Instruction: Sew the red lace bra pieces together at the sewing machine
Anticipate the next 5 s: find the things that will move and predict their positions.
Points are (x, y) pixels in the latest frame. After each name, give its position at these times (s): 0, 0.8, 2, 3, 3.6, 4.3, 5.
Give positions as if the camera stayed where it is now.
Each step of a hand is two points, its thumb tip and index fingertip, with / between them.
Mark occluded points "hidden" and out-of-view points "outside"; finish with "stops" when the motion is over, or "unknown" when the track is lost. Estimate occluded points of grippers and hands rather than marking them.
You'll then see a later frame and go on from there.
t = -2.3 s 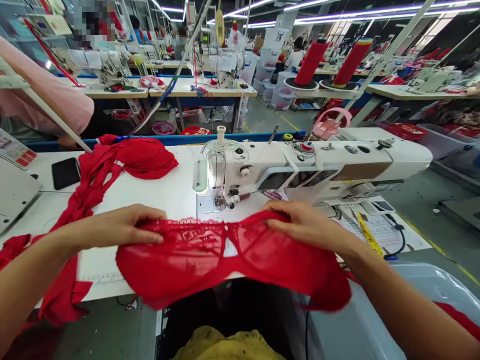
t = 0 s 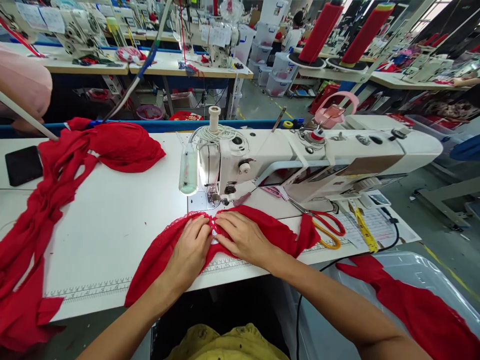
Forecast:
left hand: (210, 235)/(213, 231) (208, 243)/(210, 227) (209, 251)/(206, 218) (209, 253)/(206, 218) (209, 258)/(206, 219) (205, 256)/(209, 238) (207, 260)/(208, 238)
right hand: (219, 232)/(215, 223) (220, 237)/(216, 221) (220, 248)/(216, 221) (221, 252)/(216, 222) (221, 255)/(216, 220) (221, 249)/(215, 227) (216, 232)/(218, 240)

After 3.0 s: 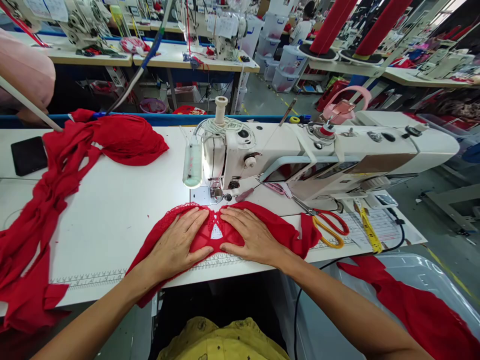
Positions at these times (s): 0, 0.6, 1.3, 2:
left hand: (210, 247)/(209, 213) (210, 252)/(209, 213) (207, 250)/(211, 232) (208, 254)/(209, 232)
right hand: (222, 247)/(218, 216) (222, 250)/(218, 215) (222, 243)/(216, 222) (218, 226)/(220, 234)

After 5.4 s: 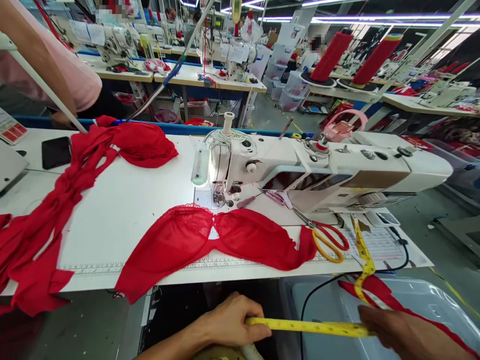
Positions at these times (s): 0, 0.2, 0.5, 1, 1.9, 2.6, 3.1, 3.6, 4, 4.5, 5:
yellow measuring tape: (330, 328) (287, 305) (257, 316) (237, 299) (217, 236) (217, 242) (218, 241) (218, 240) (219, 234) (217, 241) (217, 241)
left hand: (271, 337)/(262, 338) (259, 334)/(250, 342) (236, 324)/(229, 341) (217, 297)/(218, 301) (209, 268)/(211, 246) (205, 268)/(209, 245) (206, 263)/(209, 243) (209, 264)/(211, 243) stops
right hand: (369, 324)/(367, 336) (319, 321)/(301, 301) (269, 318)/(262, 323) (252, 295)/(248, 304) (221, 234)/(226, 244) (226, 240)/(232, 246) (226, 240)/(233, 246) (222, 241)/(226, 246) (224, 230)/(218, 231) (226, 242)/(216, 241) (227, 241)/(219, 242)

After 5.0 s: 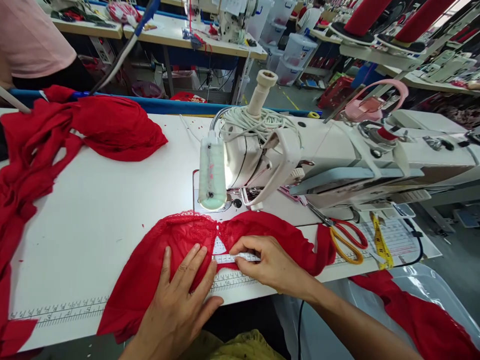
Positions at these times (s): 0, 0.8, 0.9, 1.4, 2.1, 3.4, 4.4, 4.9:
red lace bra: (216, 245) (217, 242) (217, 242) (218, 242) (218, 241) (219, 253) (219, 249) (221, 254)
yellow measuring tape: (228, 258) (228, 259) (228, 259) (227, 262) (227, 262) (264, 343) (386, 247) (386, 247)
left hand: (221, 294)/(219, 265) (218, 286)/(220, 263) (221, 288)/(220, 262) (222, 288)/(221, 261) (219, 285)/(220, 260) (214, 294)/(222, 267) (208, 256)/(207, 226) (208, 244)/(206, 225)
right hand: (240, 258)/(231, 261) (244, 252)/(240, 250) (244, 252)/(240, 250) (245, 252)/(241, 250) (245, 252)/(241, 251) (279, 332)/(262, 328) (225, 256)/(223, 238) (253, 237)/(246, 233)

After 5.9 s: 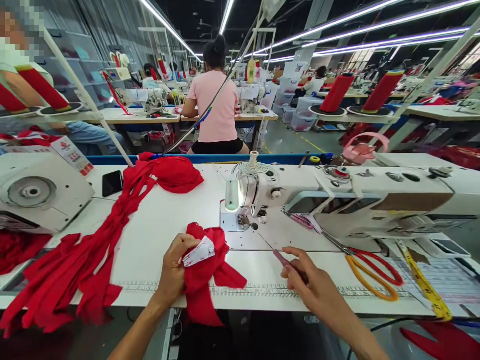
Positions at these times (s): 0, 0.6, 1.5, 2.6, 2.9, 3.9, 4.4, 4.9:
pink-handled pointed pick: (285, 262) (223, 238) (223, 257) (224, 259) (222, 261) (224, 260) (224, 260) (223, 256)
left hand: (201, 252)/(203, 246) (193, 258)/(203, 253) (204, 248)/(208, 243) (207, 249)/(210, 242) (207, 248)/(210, 241) (208, 250)/(211, 243) (209, 250)/(211, 245) (216, 252)/(216, 256)
right hand: (283, 262)/(278, 253) (214, 242)/(228, 248) (227, 263)/(231, 277) (228, 265)/(230, 279) (223, 266)/(227, 282) (225, 266)/(231, 282) (225, 267)/(230, 283) (224, 261)/(225, 274)

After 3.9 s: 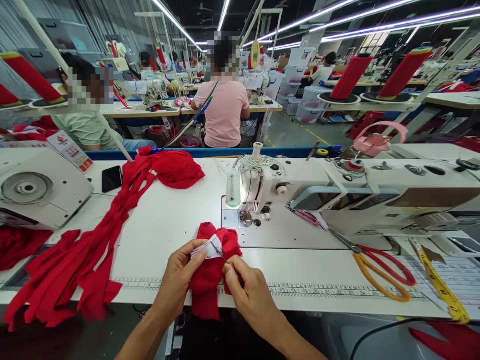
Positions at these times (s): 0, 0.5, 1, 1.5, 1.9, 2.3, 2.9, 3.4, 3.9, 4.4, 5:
red lace bra: (210, 266) (210, 266) (211, 267) (213, 268) stops
pink-handled pointed pick: (224, 259) (224, 259) (223, 255) (239, 254) (248, 257) (234, 253) (241, 258) (246, 240) (242, 250) (237, 259) (246, 238)
left hand: (208, 249)/(211, 241) (209, 249)/(212, 242) (216, 250)/(216, 254) (216, 252)/(216, 258) (214, 252)/(217, 249) (217, 252)/(220, 253) (219, 251)/(222, 254) (218, 248)/(218, 256) (223, 251)/(227, 250) (215, 244)/(220, 248) (215, 243)/(219, 252)
right hand: (226, 265)/(232, 282) (226, 266)/(231, 282) (225, 260)/(226, 273) (240, 249)/(241, 260) (237, 256)/(229, 247) (229, 252)/(227, 260) (233, 253)/(226, 250) (237, 239)/(238, 248) (223, 242)/(216, 247) (231, 258)/(224, 252) (239, 242)/(238, 249)

